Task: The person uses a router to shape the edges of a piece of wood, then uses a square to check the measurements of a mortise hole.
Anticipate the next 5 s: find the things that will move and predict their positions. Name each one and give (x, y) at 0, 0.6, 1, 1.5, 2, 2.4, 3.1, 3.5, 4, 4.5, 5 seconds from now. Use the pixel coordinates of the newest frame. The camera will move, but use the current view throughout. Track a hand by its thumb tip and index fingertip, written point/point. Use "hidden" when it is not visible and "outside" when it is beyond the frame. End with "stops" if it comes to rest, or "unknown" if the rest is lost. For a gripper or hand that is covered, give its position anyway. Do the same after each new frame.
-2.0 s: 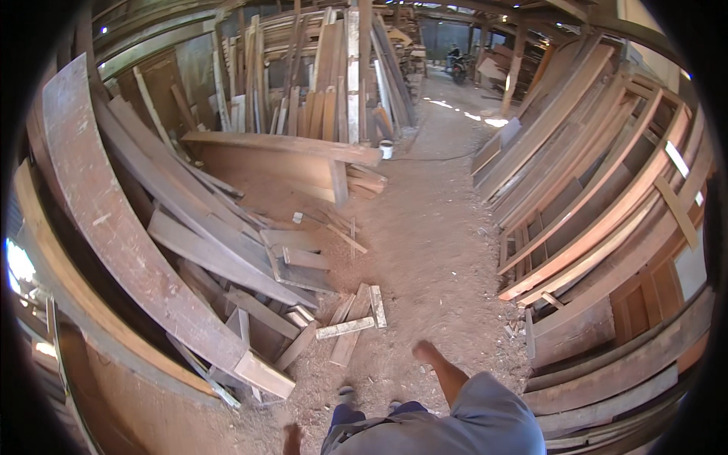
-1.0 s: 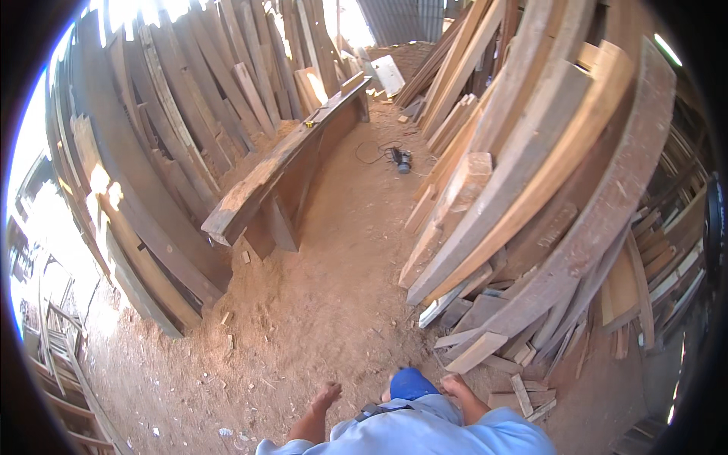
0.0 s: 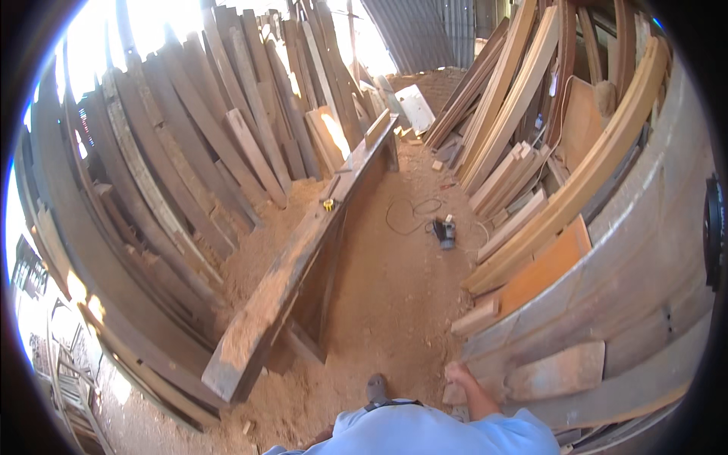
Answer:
pale grooved wooden board: (378, 126) (378, 126) (378, 126) (378, 126) (378, 126) (378, 126) (378, 126) (363, 129) (364, 130) stops
left hand: (338, 429)/(335, 432) (349, 281)/(349, 285) (354, 254)/(354, 258) (359, 196)/(359, 199) (361, 181)/(360, 184) (357, 172)/(357, 175) (351, 162)/(347, 163) (358, 153)/(354, 153) (359, 153)/(356, 153) (359, 156)/(355, 155) (361, 168)/(359, 165)
right hand: (443, 374)/(445, 378) (432, 337)/(433, 340) (416, 243)/(416, 247) (424, 254)/(423, 258) (411, 210)/(410, 213) (416, 207)/(414, 209) (405, 200)/(404, 204) (406, 199)/(403, 203) (403, 201)/(402, 204) (402, 198)/(401, 201) (405, 217)/(404, 220)

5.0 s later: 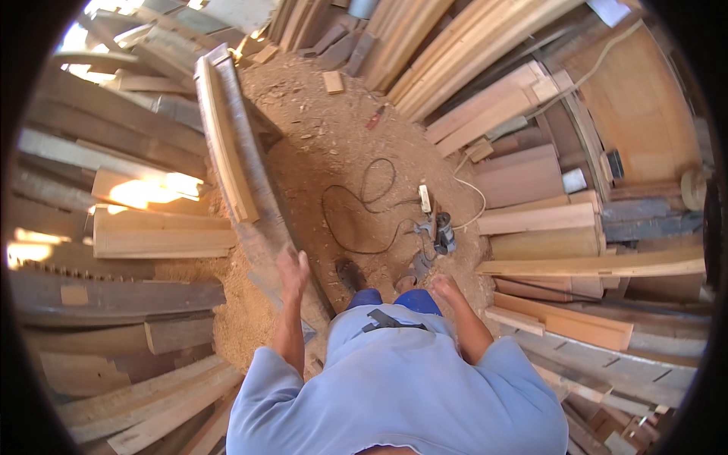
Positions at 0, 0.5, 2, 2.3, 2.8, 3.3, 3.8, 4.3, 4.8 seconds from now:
grey electric router with wooden fence: (442, 233) (442, 233) (423, 245) (417, 233) (413, 254) (407, 278) (398, 275) stops
left hand: (301, 256)/(288, 247) (366, 296)/(357, 288) (430, 267)/(425, 244) (425, 252)/(421, 231) unknown
right hand: (431, 283)/(431, 285) (435, 281)/(433, 282) (455, 243)/(441, 253) (439, 254)/(429, 254) (490, 315)/(487, 291) (469, 332)/(462, 298) (458, 329)/(460, 310) (448, 325)/(450, 306) (451, 322)/(453, 302)

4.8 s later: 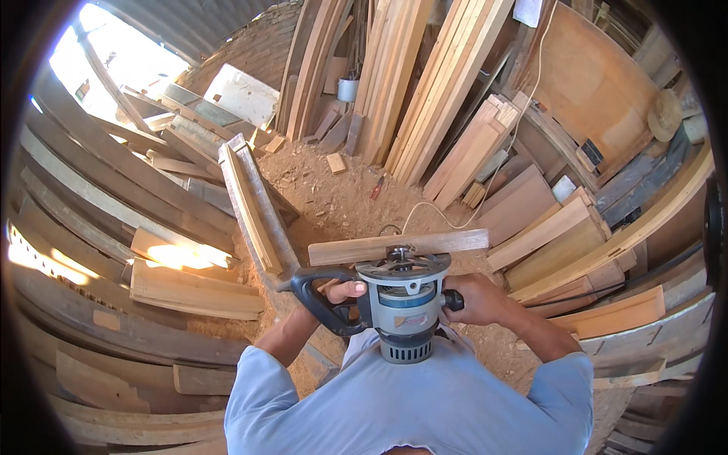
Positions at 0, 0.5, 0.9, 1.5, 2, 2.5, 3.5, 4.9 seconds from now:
right hand: (447, 311)/(444, 293) (453, 303)/(443, 294) (453, 307)/(449, 284) (438, 325)/(415, 305) (442, 321)/(415, 309) (446, 320)/(406, 308) (444, 313)/(406, 306) (460, 278)/(447, 287)

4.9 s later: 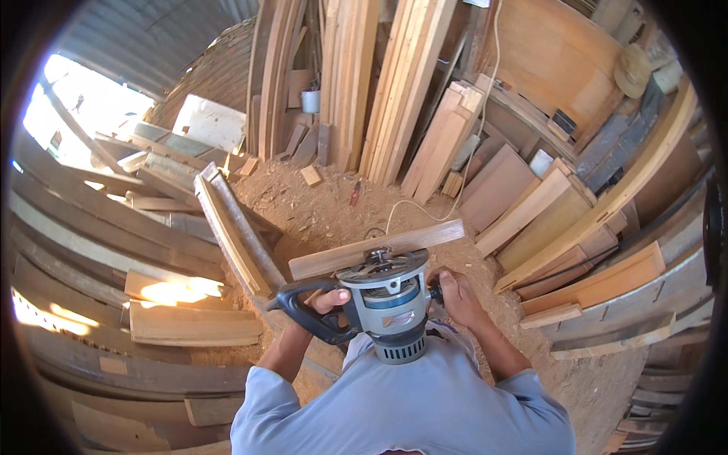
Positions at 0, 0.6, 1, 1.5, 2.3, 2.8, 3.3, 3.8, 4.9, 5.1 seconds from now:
grey electric router with wooden fence: (390, 303) (398, 303) (402, 297) (395, 299) (407, 298) (413, 303) (422, 287) (446, 280) (383, 251) (376, 243)
right hand: (443, 273)/(432, 284) (444, 308)/(442, 289) (439, 298)/(439, 280) (432, 302)/(432, 279) (445, 293)/(440, 275) (456, 299)/(454, 289) (460, 280)/(458, 267) (484, 265)/(476, 260) (381, 281)/(377, 281) (379, 262)/(375, 259)

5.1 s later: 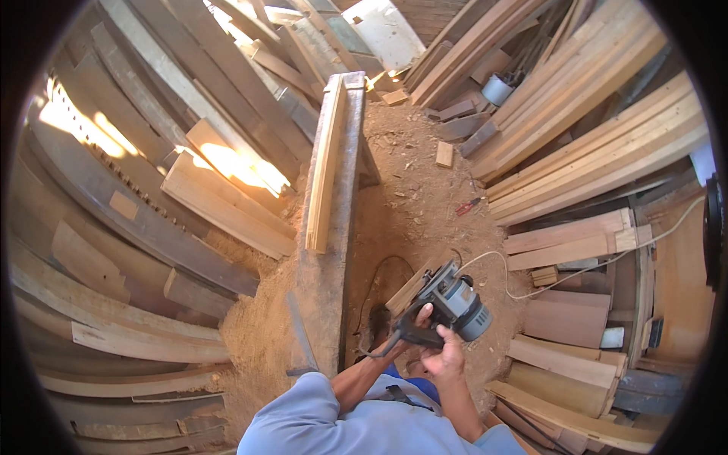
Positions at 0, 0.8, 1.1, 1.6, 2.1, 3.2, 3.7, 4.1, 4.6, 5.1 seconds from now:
grey electric router with wooden fence: (453, 304) (423, 295) (409, 263) (389, 227) (363, 258) (355, 227) (356, 211) (355, 200) (357, 188) (357, 174)
pale grooved wooden board: (324, 164) (330, 157) (344, 162) (347, 174) (349, 178) (345, 174) stops
left hand: (427, 307)/(438, 311) (334, 239)/(317, 210) (361, 241)/(344, 211) (338, 209)/(327, 202) (336, 207)/(331, 199) (320, 205)/(330, 201) (320, 206)/(330, 201) (321, 205)/(330, 203) (325, 206)/(331, 204) (331, 211)/(330, 204)
right hand: (439, 328)/(438, 317) (426, 308)/(429, 307) (413, 292)/(418, 285) (389, 278)/(395, 266) (340, 308)/(348, 304) (336, 276)/(339, 276) (337, 262)/(342, 257) (338, 252)/(344, 248) (340, 241)/(345, 235) (342, 225)/(348, 218)

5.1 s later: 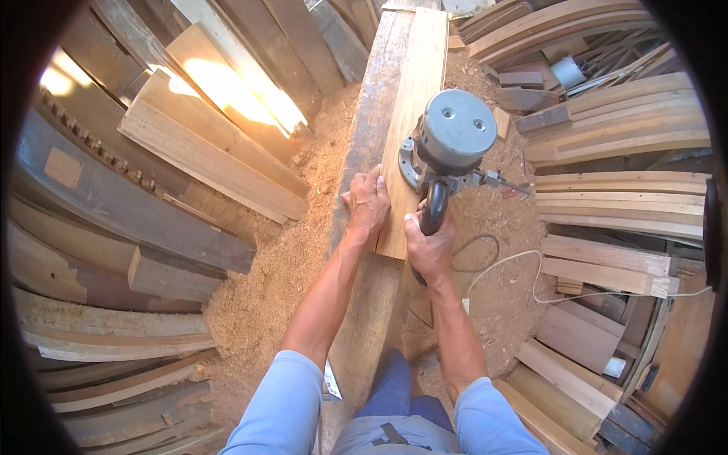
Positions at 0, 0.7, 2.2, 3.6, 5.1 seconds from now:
grey electric router with wooden fence: (450, 140) (454, 107) (460, 49) (457, 6) outside
pale grooved wooden board: (413, 123) (409, 127) (420, 114) (424, 96) (425, 87)
left hand: (382, 181)/(379, 168) (383, 181)/(380, 167) (402, 131)/(394, 133) (409, 118)/(400, 119) (404, 120)/(397, 120)
right hand: (411, 217)/(421, 205) (420, 177)/(429, 162) (439, 100)/(445, 96) (446, 44)/(449, 41) (450, 14)/(452, 12)

